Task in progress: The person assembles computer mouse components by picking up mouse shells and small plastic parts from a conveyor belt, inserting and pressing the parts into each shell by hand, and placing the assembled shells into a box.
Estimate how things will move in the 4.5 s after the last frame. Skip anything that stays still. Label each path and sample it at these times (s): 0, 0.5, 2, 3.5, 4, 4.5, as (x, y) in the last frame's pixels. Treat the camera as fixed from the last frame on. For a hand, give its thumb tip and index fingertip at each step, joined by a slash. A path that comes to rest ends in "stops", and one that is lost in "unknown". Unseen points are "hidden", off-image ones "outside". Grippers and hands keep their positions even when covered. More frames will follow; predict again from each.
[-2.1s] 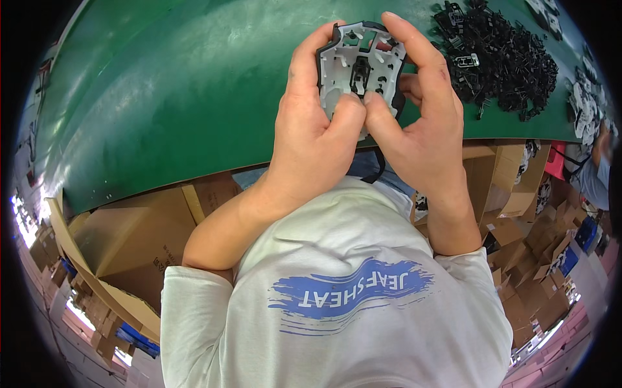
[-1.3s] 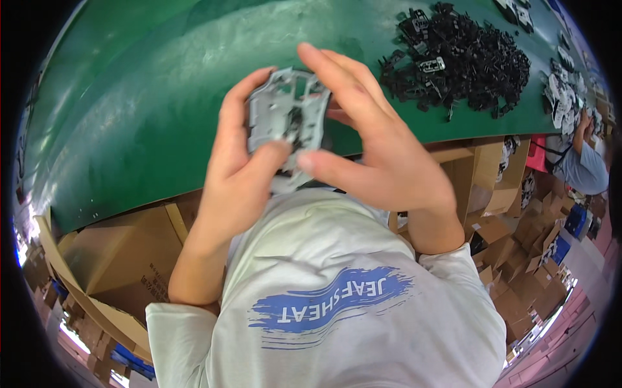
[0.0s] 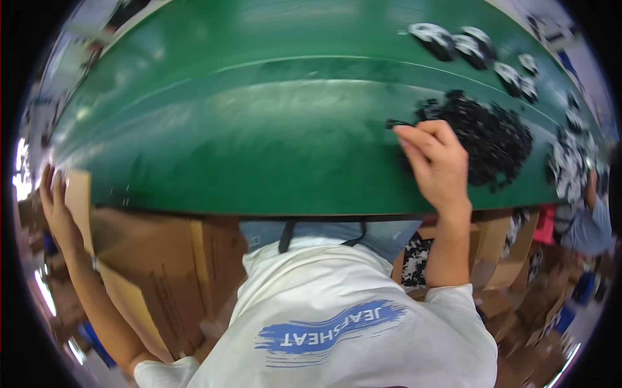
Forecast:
grey and black mouse shell: (432, 41) (434, 43) (339, 148) (341, 154) (348, 162) (352, 159)
small black plastic bracket: hidden (416, 156) (344, 149) (344, 155) (347, 162) (354, 158)
left hand: (55, 178)/(49, 163) (421, 49)/(440, 18) (309, 147)/(352, 138) (301, 151)/(354, 146) (321, 158)/(357, 149) (322, 146)/(349, 131)
right hand: (405, 141)/(402, 129) (422, 164)/(425, 156) (361, 152)/(364, 135) (360, 154)/(365, 153) (362, 167)/(366, 162) (369, 172)/(376, 133)

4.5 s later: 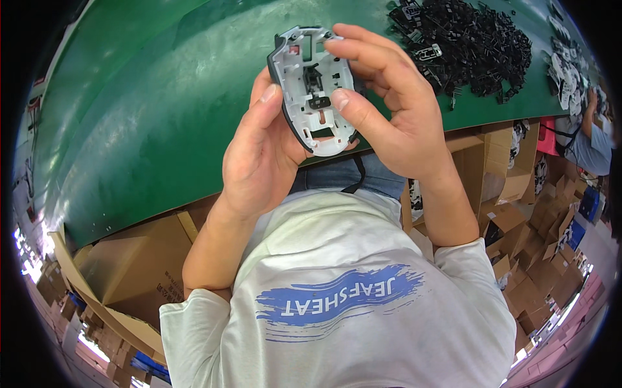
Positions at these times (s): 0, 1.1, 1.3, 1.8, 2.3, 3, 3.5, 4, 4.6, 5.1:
grey and black mouse shell: (314, 90) (309, 92) (316, 90) (322, 93) (311, 112) (275, 103) (81, 241) (95, 368) (173, 338) hidden
small black plastic bracket: (315, 87) (304, 91) (310, 90) (316, 91) (314, 108) (278, 99) (71, 238) hidden hidden hidden
left hand: (262, 86)/(300, 55) (297, 109)/(283, 71) (300, 109)/(293, 71) (307, 109)/(298, 63) (269, 102)/(300, 68) (203, 84)/(264, 50) (67, 287)/(55, 232) unknown
right hand: (342, 101)/(336, 46) (317, 107)/(330, 40) (321, 106)/(331, 39) (330, 107)/(338, 39) (340, 134)/(333, 50) (316, 144)/(304, 38) (388, 49)/(391, 35) (395, 41)/(377, 27) (365, 51)/(349, 42) (366, 51)/(356, 30)

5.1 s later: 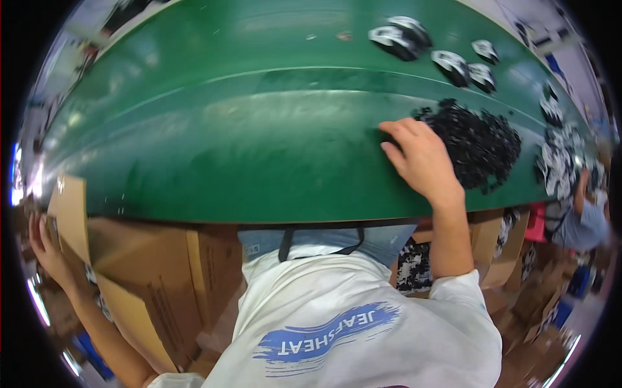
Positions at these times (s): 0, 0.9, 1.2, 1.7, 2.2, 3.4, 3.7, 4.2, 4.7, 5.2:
grey and black mouse shell: (392, 42) (370, 38) (326, 49) (328, 136) (351, 152) (356, 162) (356, 165) (353, 157) (344, 153) (345, 160)
small black plastic bracket: hidden (396, 140) (388, 129) (330, 141) (348, 148) (345, 161) (344, 163) (350, 156) (341, 150) (342, 154)
left hand: (44, 224)/(38, 215) (368, 51)/(375, 25) (290, 27)/(326, 29) (279, 114)/(335, 105) (296, 120)/(352, 117) (313, 132)/(360, 134) (301, 128)/(356, 129) (339, 168)/(343, 132) (332, 161)/(329, 125) (334, 163)/(328, 130)
right hand: (390, 144)/(387, 127) (404, 146)/(406, 142) (392, 134)/(396, 130) (341, 142)/(348, 137) (353, 151)/(363, 148) (360, 168)/(362, 156) (366, 175)/(368, 138) (366, 166)/(373, 120) (351, 164)/(360, 121) (349, 163)/(362, 119)

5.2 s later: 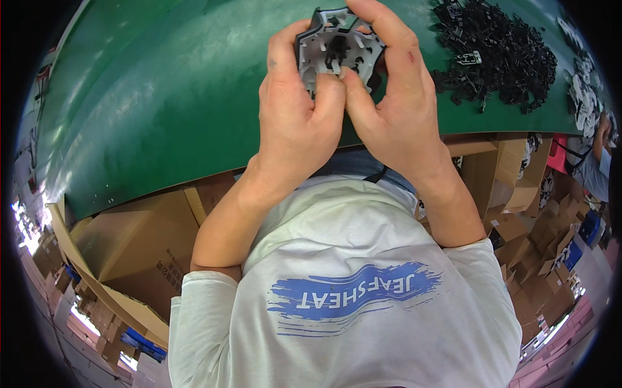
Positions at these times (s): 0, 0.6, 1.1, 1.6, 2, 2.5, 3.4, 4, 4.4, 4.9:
grey and black mouse shell: (338, 55) (264, 96) (103, 311) (144, 295) hidden hidden hidden hidden hidden hidden
grey and black mouse shell: outside outside outside outside outside outside (319, 69) (330, 72) (338, 72) (342, 64)
small black plastic bracket: (336, 53) (270, 89) hidden hidden hidden hidden hidden hidden hidden hidden
small black plastic bracket: hidden hidden hidden hidden hidden (431, 75) (322, 54) (329, 52) (340, 53) (341, 51)
left hand: (329, 70)/(310, 25) (254, 109)/(247, 59) (100, 318)/(92, 310) (132, 301)/(136, 301) unknown
right hand: (350, 66)/outside (431, 39)/outside (436, 6)/outside (450, 27)/(448, 19) (411, 27)/(409, 17) (442, 85)/(444, 75) (348, 50)/(341, 38) (355, 60)/(353, 40) (371, 69)/(376, 4) (370, 61)/outside

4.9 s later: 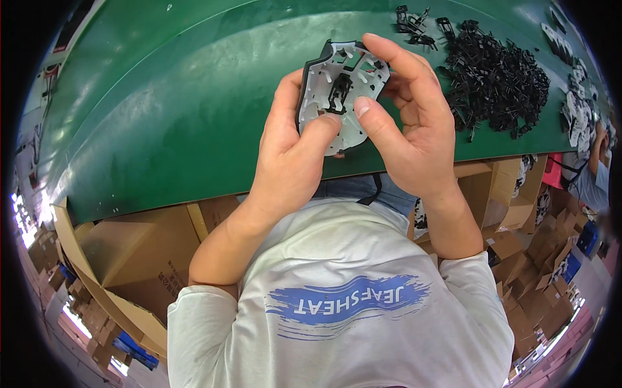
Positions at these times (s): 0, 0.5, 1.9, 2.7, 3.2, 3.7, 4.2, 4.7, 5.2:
grey and black mouse shell: (340, 97) (330, 97) (347, 120) (102, 313) (145, 325) hidden hidden hidden hidden
grey and black mouse shell: outside outside outside outside outside outside outside outside (342, 73)
small black plastic bracket: (339, 94) (329, 93) (348, 117) (97, 287) hidden hidden hidden hidden hidden
small black plastic bracket: hidden hidden hidden hidden hidden hidden (423, 102) (358, 108) (344, 79)
left hand: (330, 117)/(327, 78) (317, 111)/(316, 74) (319, 89)/(344, 78) (94, 347)/(75, 289) (130, 317)/(134, 317) (63, 304)/(62, 302) outside (206, 9)/outside (270, 68)/(336, 63)
right hand: (364, 104)/(370, 44) (345, 115)/(348, 50) (358, 123)/(372, 48) (383, 68)/(383, 59) (416, 52)/(421, 46) (423, 53)/(430, 47) (428, 105)/(434, 100) (373, 105)/(380, 88) (360, 84)/(374, 80)

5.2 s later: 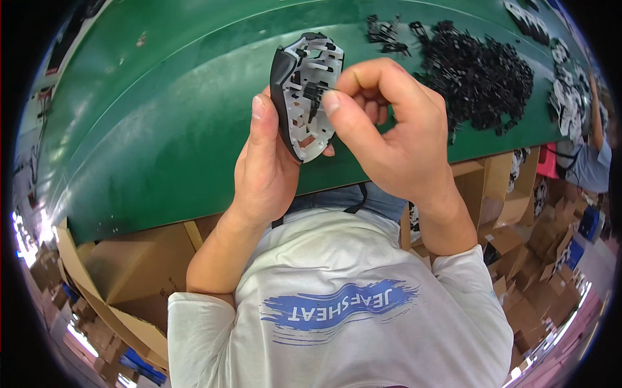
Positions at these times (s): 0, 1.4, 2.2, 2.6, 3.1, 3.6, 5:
grey and black mouse shell: (307, 95) (307, 111) (319, 110) (320, 104) (311, 112) (319, 108) hidden
small black plastic bracket: (314, 99) (308, 110) (321, 108) (319, 101) (309, 109) (315, 106) hidden
left hand: (243, 94)/(309, 82) (253, 102)/(317, 94) (315, 139)/(303, 89) (310, 123)/(297, 85) (300, 125)/(279, 88) (307, 124)/(292, 84) (57, 271)/(55, 261)
right hand: (329, 102)/(343, 97) (323, 112)/(325, 95) (341, 126)/(358, 57) (351, 118)/(335, 58) (323, 123)/(329, 57) (329, 126)/(338, 59) (386, 83)/(382, 69)

